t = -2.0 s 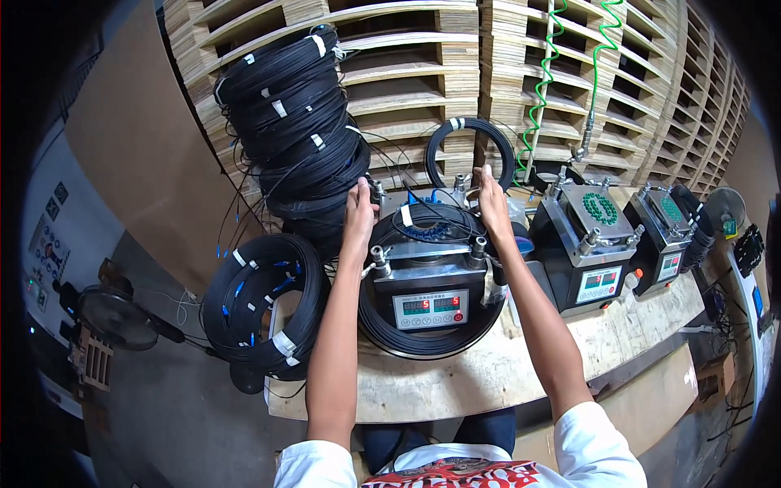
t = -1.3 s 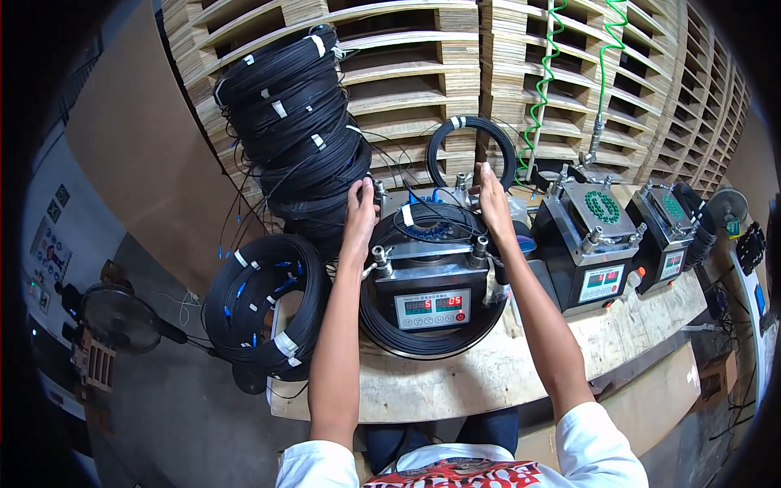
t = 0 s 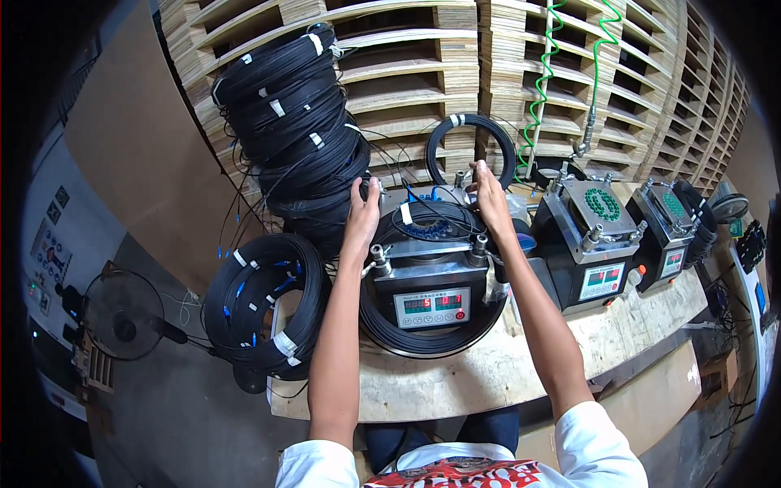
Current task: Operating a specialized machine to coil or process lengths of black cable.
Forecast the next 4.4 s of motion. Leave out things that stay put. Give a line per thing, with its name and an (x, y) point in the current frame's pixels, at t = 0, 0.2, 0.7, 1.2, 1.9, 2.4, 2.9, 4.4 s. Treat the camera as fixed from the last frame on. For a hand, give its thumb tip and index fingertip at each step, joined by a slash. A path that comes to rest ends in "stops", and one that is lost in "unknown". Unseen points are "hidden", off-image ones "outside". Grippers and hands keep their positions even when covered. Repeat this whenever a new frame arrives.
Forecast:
left hand: (376, 178)/(363, 182) (377, 177)/(365, 182) (378, 179)/(364, 182) (374, 179)/(365, 183) (377, 178)/(365, 182) (381, 178)/(364, 179) (385, 178)/(365, 178) (397, 189)/(365, 178)

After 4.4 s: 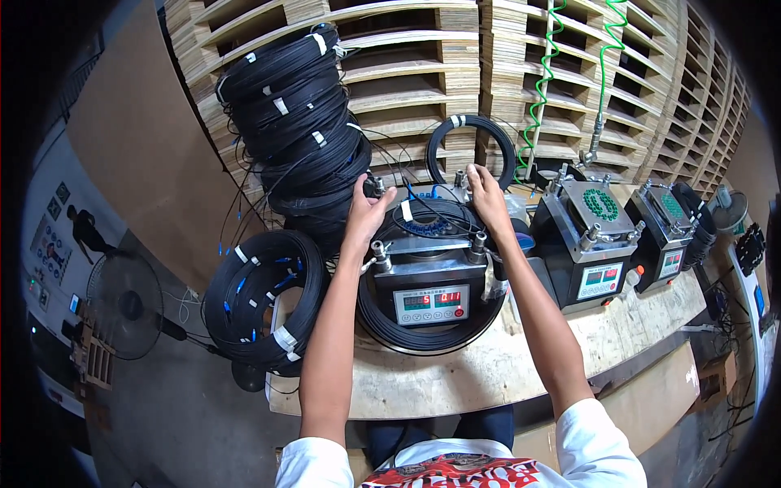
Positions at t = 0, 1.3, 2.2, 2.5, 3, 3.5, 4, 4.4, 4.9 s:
left hand: (398, 187)/(367, 176) (384, 177)/(367, 179) (386, 177)/(371, 180) (380, 178)/(365, 181) (381, 177)/(367, 178) (386, 179)/(381, 183) stops

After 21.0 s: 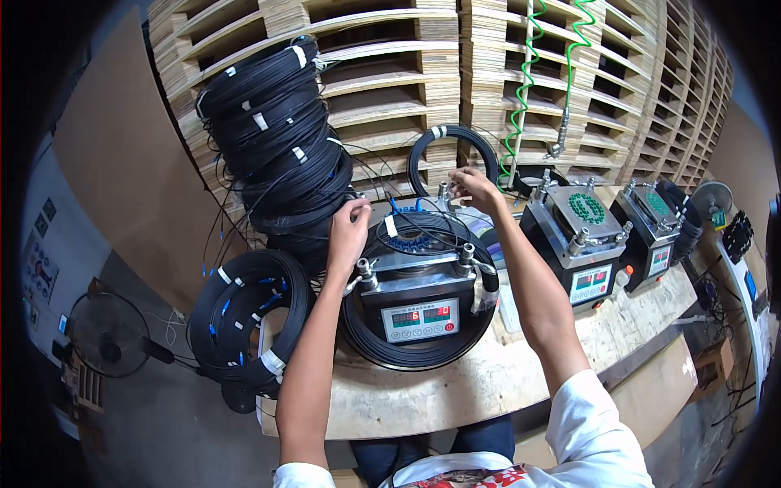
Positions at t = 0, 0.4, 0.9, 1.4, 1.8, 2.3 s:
left hand: (370, 205)/(369, 202) (375, 208)/(374, 204) (376, 207)/(374, 201) (371, 208)/(353, 194) (357, 189)/(363, 194) (357, 190)/(360, 194)
right hand: (453, 174)/(455, 177) (450, 175)/(454, 171) (443, 184)/(449, 172) (458, 183)/(435, 167) (486, 238)/(476, 203) (488, 240)/(482, 203)

